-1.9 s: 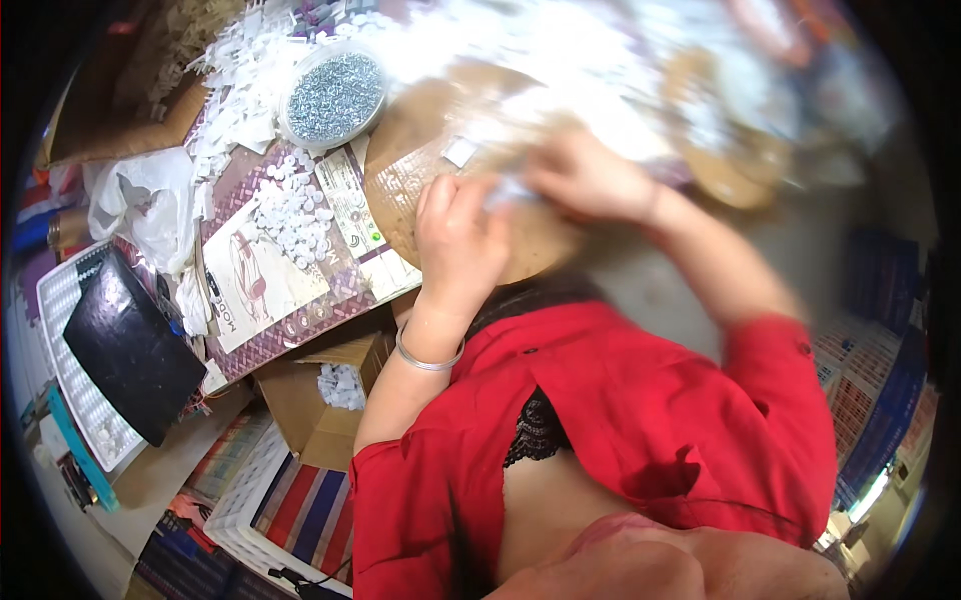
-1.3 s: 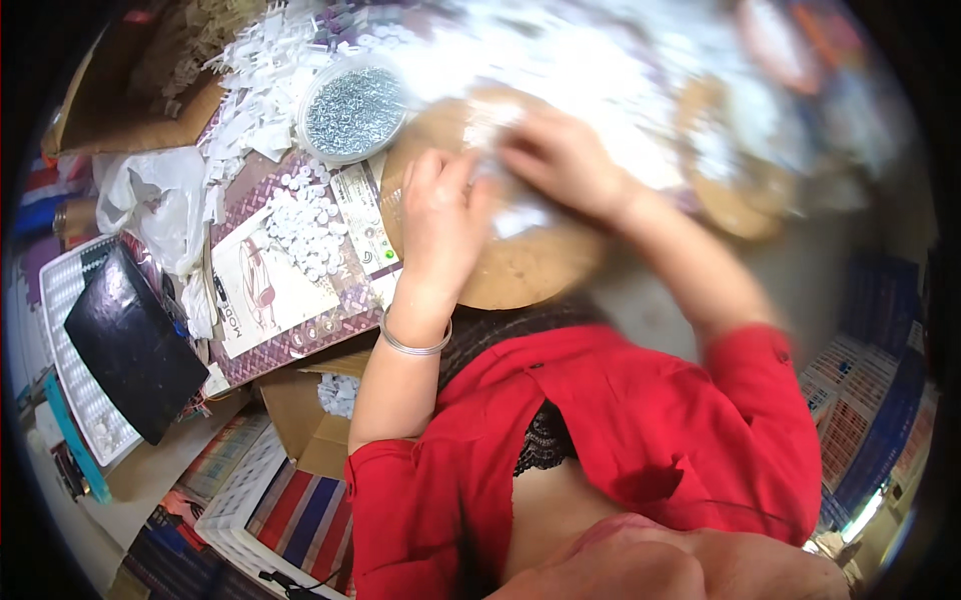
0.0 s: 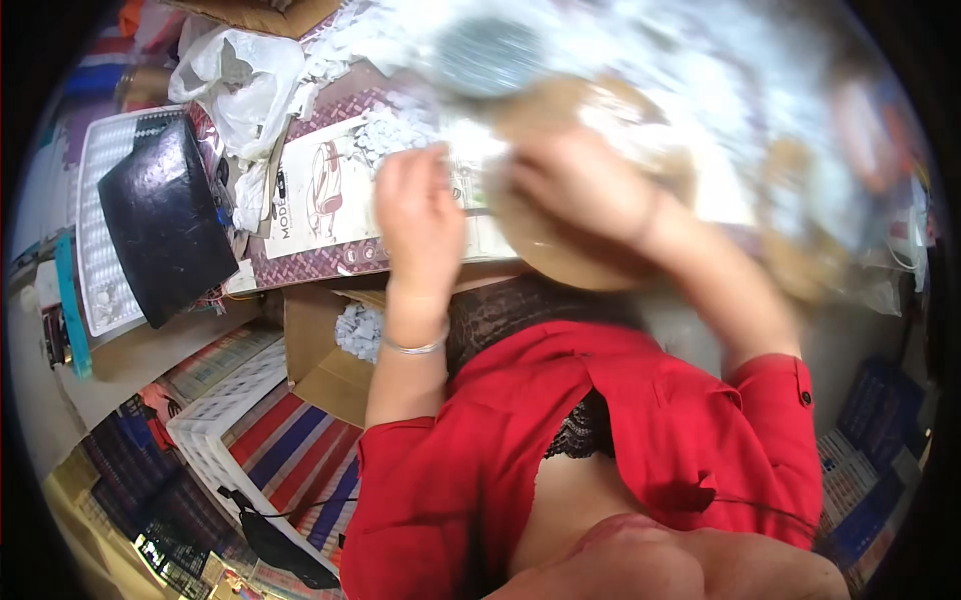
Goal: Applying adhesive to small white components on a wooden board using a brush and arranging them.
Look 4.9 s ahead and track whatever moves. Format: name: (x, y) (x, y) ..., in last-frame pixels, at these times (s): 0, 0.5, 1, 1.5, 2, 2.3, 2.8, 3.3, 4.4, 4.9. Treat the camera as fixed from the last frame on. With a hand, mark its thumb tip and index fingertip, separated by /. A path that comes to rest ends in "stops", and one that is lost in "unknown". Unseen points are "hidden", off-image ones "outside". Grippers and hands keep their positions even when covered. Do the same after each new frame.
small white roller component: (585, 146) (585, 146) (596, 147) (592, 147) (587, 148) (583, 148) (583, 148) (597, 150) (601, 152) (611, 153)
left hand: (447, 165)/(453, 149) (440, 134)/(441, 130) (561, 193)/(585, 154) (560, 192)/(580, 153) (604, 190)/(601, 169) (606, 211)/(602, 188) (604, 203)/(599, 180) (581, 168)/(582, 144) (572, 171)/(579, 162) (583, 173)/(586, 162)
right hand: (518, 170)/(525, 163) (609, 132)/(605, 120) (622, 152)/(614, 136) (619, 154)/(613, 138) (617, 185)/(612, 171) (632, 206)/(630, 192) (626, 185)/(624, 171) (609, 13)/(618, 9) (610, 2)/outside (637, 158)/(641, 138)

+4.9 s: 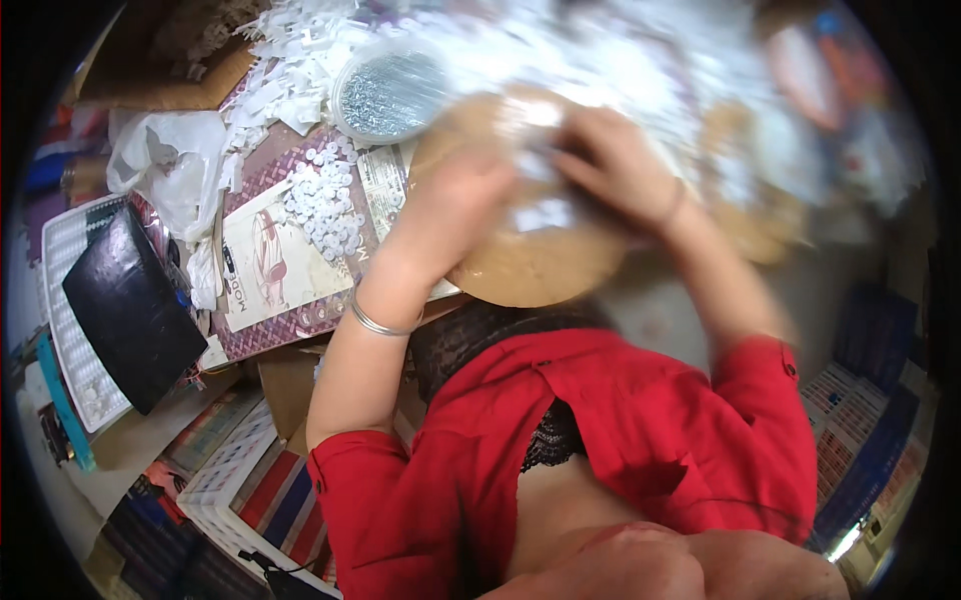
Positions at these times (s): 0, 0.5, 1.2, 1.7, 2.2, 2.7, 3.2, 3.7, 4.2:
small white roller component: (533, 165) (530, 168) (530, 168) (530, 168) (530, 168) (499, 167) (495, 172) (507, 175) (513, 168)
thin blue glue brush: hidden hidden hidden (660, 169) (625, 200) hidden hidden hidden hidden
left hand: (508, 192)/(508, 181) (515, 230)/(526, 212) (517, 197)/(519, 183) (507, 184)/(512, 178) (523, 230)/(529, 219) (488, 180)/(484, 162) (470, 206)/(455, 157) (493, 187)/(488, 164) (494, 188)/(493, 165)
right hand: (561, 163)/(562, 142) (599, 205)/(600, 191) (820, 221)/(831, 219) (697, 176)/(691, 161) (688, 202)/(682, 188) (793, 176)/(806, 167) (605, 78)/(596, 61) (531, 176)/(523, 158) (633, 34)/(612, 12)

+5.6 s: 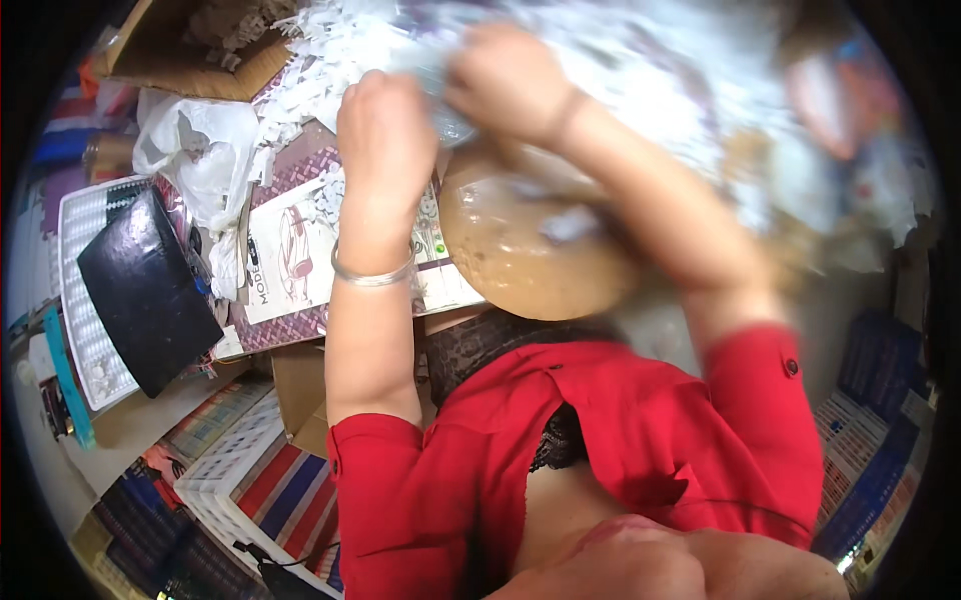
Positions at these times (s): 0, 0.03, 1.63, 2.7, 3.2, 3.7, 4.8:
small white roller component: (527, 187) (527, 187) (550, 180) (552, 188) (378, 356) hidden hidden
small white roller component: (569, 225) (569, 225) (563, 214) (557, 204) (392, 380) hidden hidden
orange electric screwdriver: hidden hidden hidden (708, 126) outside stops
left hand: (414, 93)/(410, 92) (411, 94)/(406, 94) (557, 216)/(537, 176) (555, 217)/(537, 176) (397, 359)/(375, 333) (469, 196)/(473, 179) (502, 174)/(491, 171)

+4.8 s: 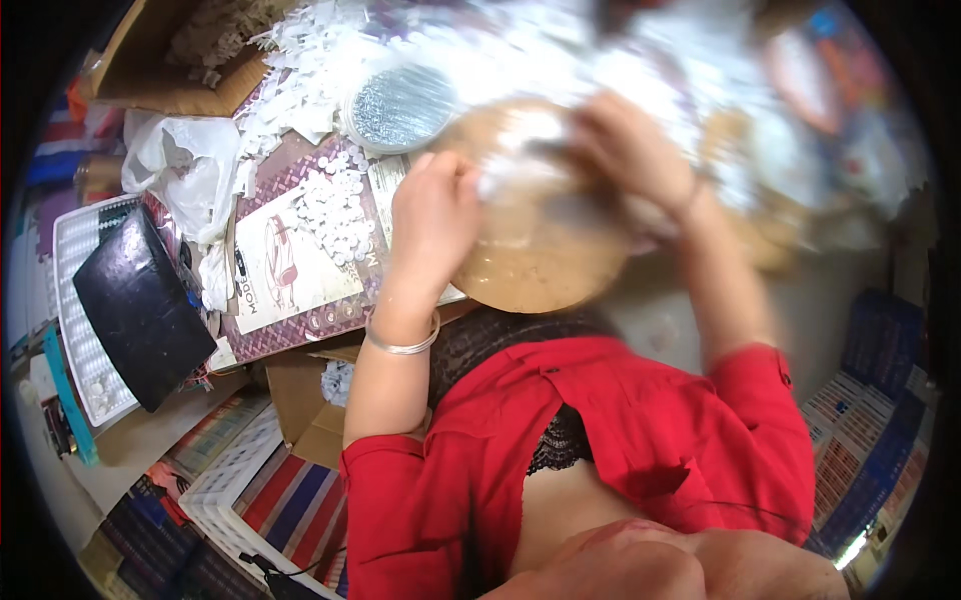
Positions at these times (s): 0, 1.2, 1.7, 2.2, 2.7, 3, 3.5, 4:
left hand: (482, 168)/(472, 166) (509, 196)/(507, 171) (507, 192)/(504, 167) (513, 195)/(507, 169) (543, 226)/(532, 205) (540, 226)/(530, 203) (515, 192)/(498, 167) (520, 190)/(510, 169)
right hand: (571, 127)/(578, 109) (564, 82)/(572, 78) (536, 164)/(546, 175) (538, 160)/(561, 161) (566, 182)/(575, 185) (564, 205)/(570, 215) (635, 128)/(643, 123) (622, 112)/(627, 109)

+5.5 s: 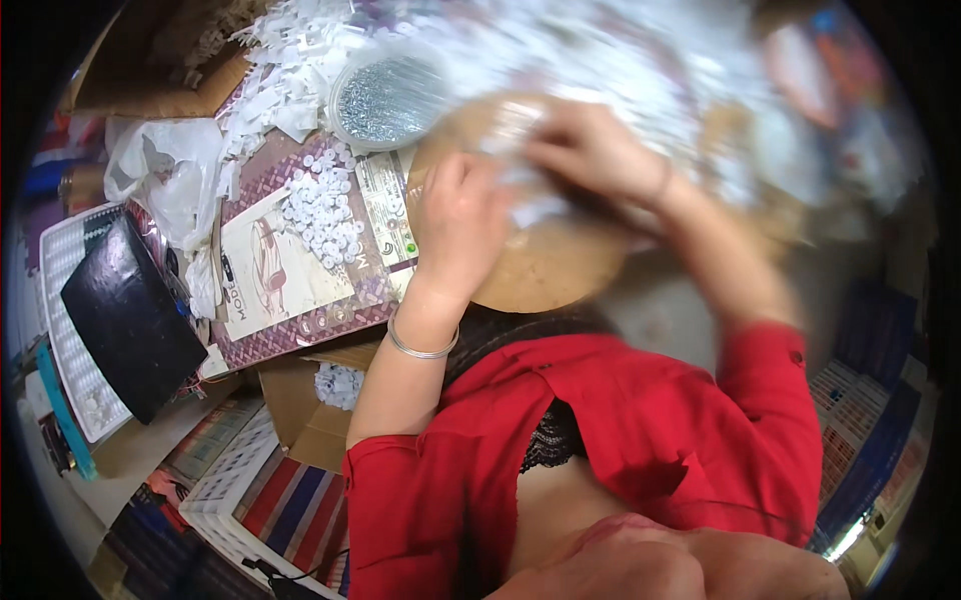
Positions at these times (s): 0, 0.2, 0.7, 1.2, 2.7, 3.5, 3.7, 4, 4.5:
small white roller component: (515, 172) (520, 170) (516, 167) hidden hidden hidden hidden (511, 163) (495, 168)
left hand: (512, 187)/(501, 167) (514, 188)/(503, 163) (541, 218)/(531, 199) (363, 232)/(352, 219) (334, 251)/(329, 235) (408, 208)/(401, 206) (460, 210)/(446, 198) (475, 213)/(494, 186) (482, 207)/(500, 180)
right hand: (530, 153)/(527, 144) (536, 154)/(537, 144) (557, 183)/(551, 181) (438, 204)/(443, 195) (375, 227)/(370, 222) (494, 104)/(485, 99) (575, 102)/(562, 96) (553, 138)/(548, 138) (525, 159)/(516, 148)

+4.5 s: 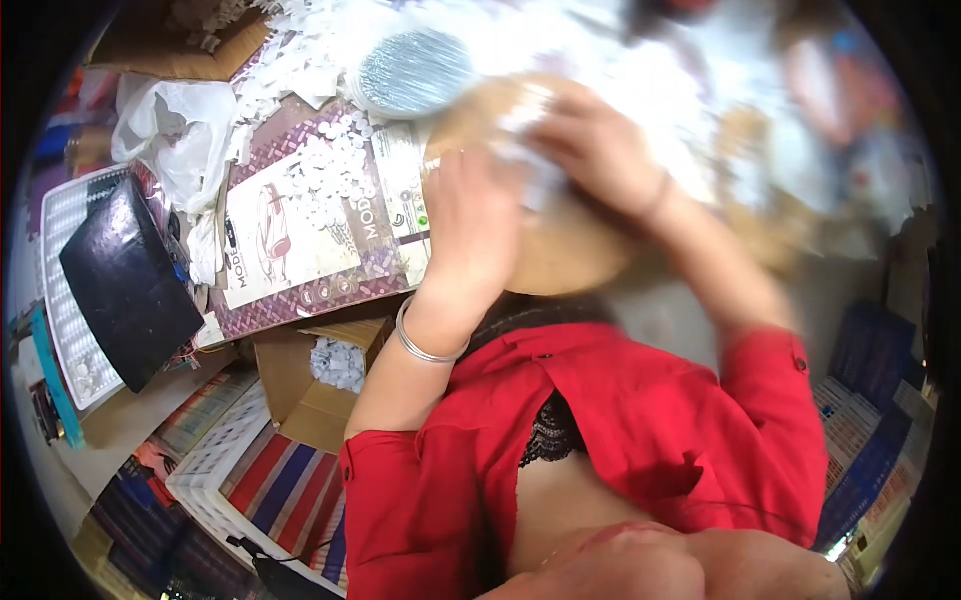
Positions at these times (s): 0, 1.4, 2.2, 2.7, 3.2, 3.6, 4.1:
left hand: (498, 189)/(518, 163) (533, 195)/(527, 175) (527, 141)/(520, 108) (464, 203)/(476, 167) (519, 172)/(528, 158) (521, 205)/(519, 189) (512, 214)/(508, 205)
right hand: (545, 144)/(536, 132) (563, 93)/(557, 77) (571, 31)/(576, 20) (595, 163)/(595, 133) (602, 169)/(600, 147) (562, 191)/(558, 177) (781, 209)/(817, 208)

